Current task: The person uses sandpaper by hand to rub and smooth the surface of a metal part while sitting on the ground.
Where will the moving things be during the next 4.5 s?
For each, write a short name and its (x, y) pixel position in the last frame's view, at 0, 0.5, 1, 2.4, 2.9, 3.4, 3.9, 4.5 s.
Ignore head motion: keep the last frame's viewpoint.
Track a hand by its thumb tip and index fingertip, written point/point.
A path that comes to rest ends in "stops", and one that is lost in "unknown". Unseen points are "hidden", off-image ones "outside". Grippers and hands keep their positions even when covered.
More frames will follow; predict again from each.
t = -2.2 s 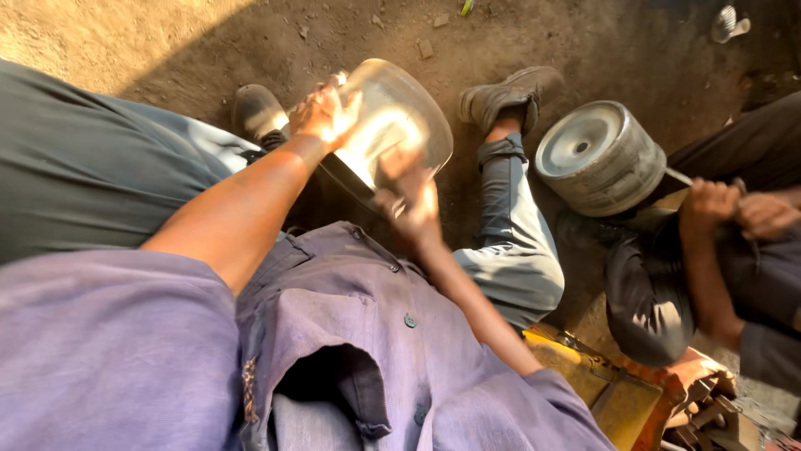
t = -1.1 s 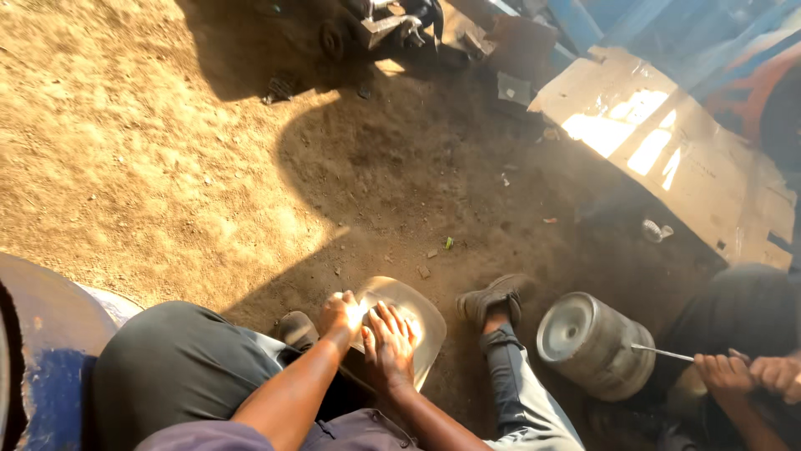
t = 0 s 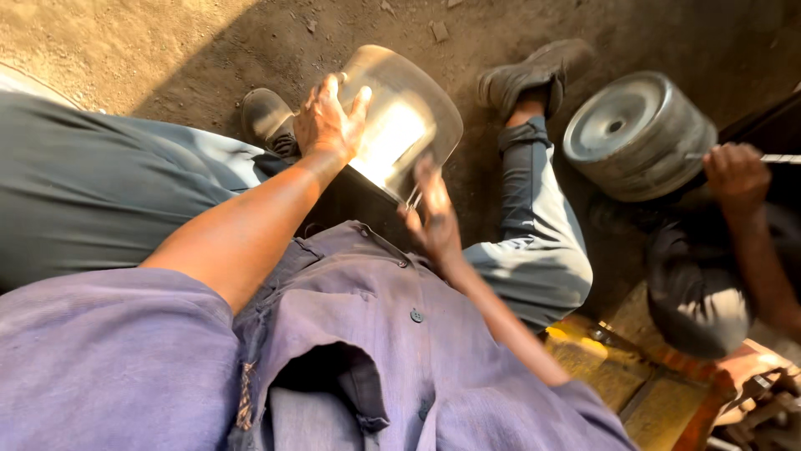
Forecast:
shiny metal drum: (389, 123) (385, 127) (387, 128) (372, 142) (396, 147) (381, 139) (378, 153) (378, 162)
piece of sandpaper: (421, 163) (446, 112) (441, 120) (442, 128) (412, 163) (399, 156) (442, 136) (440, 116)
left hand: (367, 91)/(341, 78) (363, 91)/(339, 79) (364, 92)/(341, 80) (407, 189)/(404, 205) (373, 148)/(405, 157) (364, 147)/(397, 150) (372, 173)/(340, 148) (390, 206)/(350, 116)
right hand: (405, 195)/(425, 155) (422, 159)/(443, 126) (438, 134)/(447, 115) (429, 146)/(442, 118) (403, 199)/(410, 170) (401, 187)/(412, 155) (423, 163)/(433, 135) (423, 150)/(433, 126)

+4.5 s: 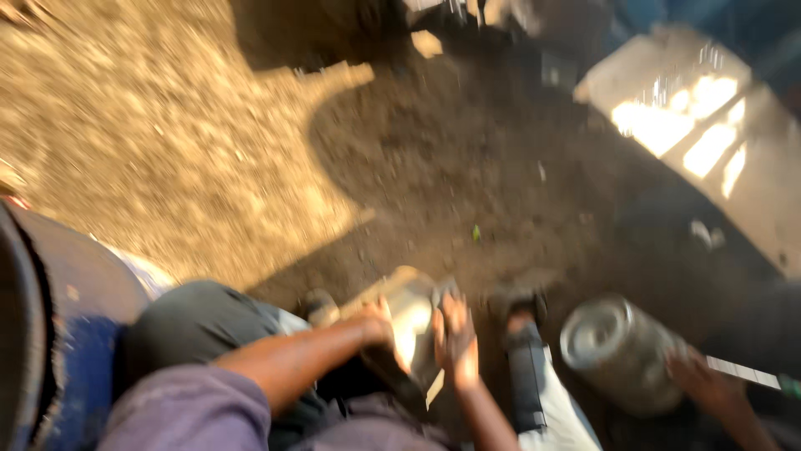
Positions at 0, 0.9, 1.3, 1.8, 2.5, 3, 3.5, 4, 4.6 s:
shiny metal drum: (398, 332) (409, 333) (408, 330) (401, 321) (403, 316) (403, 314) (398, 313) (410, 309) (401, 308)
piece of sandpaper: (446, 296) (417, 319) (415, 327) (437, 294) (414, 320) (433, 306) (452, 293) (437, 319) (451, 296)
left hand: (406, 371)/(379, 297) (404, 369)/(383, 296) (404, 372)/(379, 296) (403, 365)/(378, 288) (399, 361)/(376, 283) (389, 339)/(368, 272) (384, 330)/(369, 272) (407, 297)/(386, 270) (411, 298)/(373, 272)
right hand: (433, 320)/(440, 303) (415, 348)/(417, 319) (413, 353)/(412, 326) (427, 317)/(425, 298) (418, 341)/(413, 320) (435, 333)/(432, 305) (447, 324)/(449, 304) (431, 346)/(436, 322) (441, 325)/(447, 305)

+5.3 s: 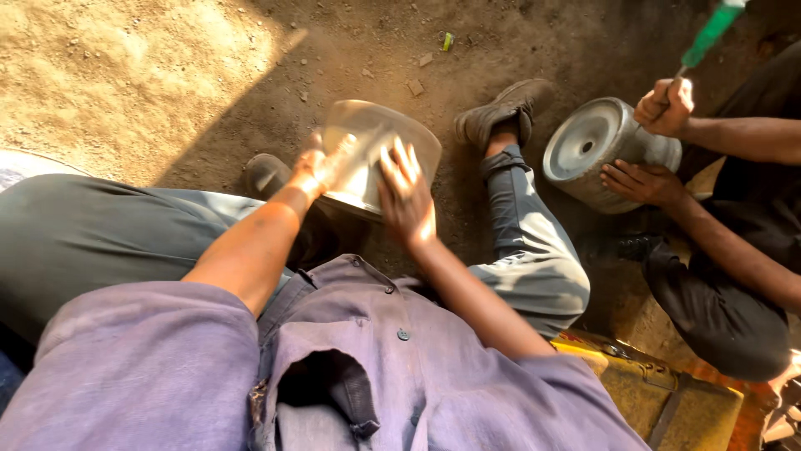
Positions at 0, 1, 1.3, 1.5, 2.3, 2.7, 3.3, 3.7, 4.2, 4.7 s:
shiny metal drum: (376, 159) (382, 150) (376, 154) (375, 149) (373, 158) (374, 151) (380, 185) (387, 185) (379, 185) (385, 181)
piece of sandpaper: (387, 148) (420, 132) (417, 107) (398, 164) (420, 146) (417, 142) (413, 157) (416, 159) (425, 136) (426, 134)
left hand: (352, 137)/(323, 127) (383, 164)/(359, 114) (381, 152)/(358, 107) (370, 145)/(362, 105) (367, 134)/(342, 107) (368, 132)/(341, 104) (374, 157)/(348, 133) (373, 156)/(354, 135) (368, 151)/(352, 131) (365, 151)/(353, 134)
right hand: (380, 184)/(381, 156) (408, 167)/(415, 138) (405, 153)/(414, 123) (392, 189)/(398, 159) (394, 185)/(417, 150) (390, 188)/(410, 148) (392, 209)/(408, 165) (396, 203)/(414, 161) (411, 174)/(422, 146) (402, 180)/(415, 151)

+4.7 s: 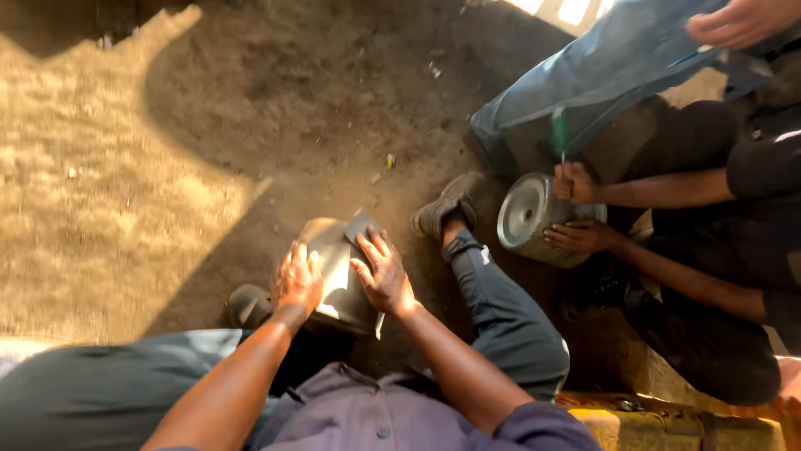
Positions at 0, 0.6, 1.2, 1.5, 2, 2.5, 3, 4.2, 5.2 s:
shiny metal drum: (338, 276) (337, 273) (342, 260) (334, 261) (320, 264) stops
piece of sandpaper: (362, 229) (344, 260) (364, 210) (355, 241) (344, 214) (335, 221) (343, 260) (356, 237) (340, 249)
left hand: (314, 255)/(301, 241) (305, 248)/(297, 243) (318, 239)/(309, 235) (308, 239)/(303, 237) (304, 243)/(293, 238) (304, 239)/(292, 235) (303, 242)/(287, 237) stops
right hand: (349, 274)/(355, 246) (341, 298)/(346, 264) (355, 250)/(361, 221) (344, 270)/(345, 243) (344, 254)/(345, 227) (336, 266)/(338, 237) (344, 298)/(353, 263) (342, 288)/(357, 247) (338, 285)/(342, 252)

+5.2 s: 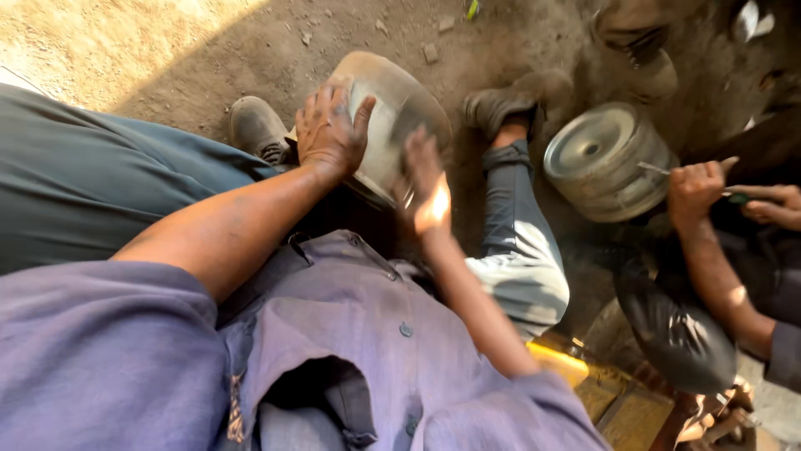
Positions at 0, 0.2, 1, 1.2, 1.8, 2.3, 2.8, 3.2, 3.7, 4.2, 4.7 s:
shiny metal drum: (379, 128) (377, 128) (382, 134) (379, 127) (375, 134) (406, 134) (403, 132) (401, 134) (401, 136) (397, 134) (396, 147)
piece of sandpaper: (413, 125) (426, 97) (442, 99) (403, 144) (447, 106) (492, 115) (471, 132) (467, 123) (439, 148) (422, 155) (455, 148)
left hand: (372, 102)/(347, 79) (373, 98)/(348, 76) (372, 102)/(346, 82) (368, 100)/(344, 78) (409, 118)/(391, 97) (388, 114)/(369, 96) (395, 103)/(371, 76) (393, 105)/(367, 77) (394, 105)/(366, 78) (391, 111)/(363, 78) (407, 119)/(378, 93)
right hand: (394, 167)/(414, 130) (399, 155)/(418, 120) (413, 146)/(433, 116) (385, 190)/(408, 153) (399, 156)/(429, 125) (437, 161)/(470, 129) (422, 178)/(454, 145) (429, 169)/(457, 138) (407, 197)/(438, 163) (392, 199)/(428, 161) (421, 186)/(462, 149)

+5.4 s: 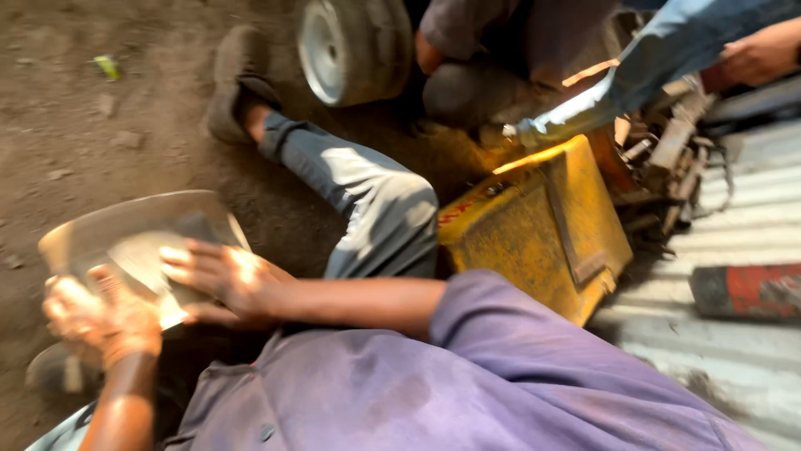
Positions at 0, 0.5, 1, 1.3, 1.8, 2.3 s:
shiny metal drum: (141, 261) (123, 296) (122, 299) (119, 297) (132, 299) (140, 310)
piece of sandpaper: (153, 257) (154, 301) (142, 232) (143, 284) (139, 246) (167, 264)
left hand: (107, 271)/(69, 281) (85, 298)/(46, 306) (91, 297)/(40, 308) (84, 299)/(30, 310) (94, 302)/(41, 315) (116, 271)/(60, 260)
right hand: (196, 304)/(179, 259) (181, 321)/(146, 296) (178, 283)/(155, 244) (187, 321)/(163, 281) (177, 294)/(155, 257) (209, 312)/(184, 275)

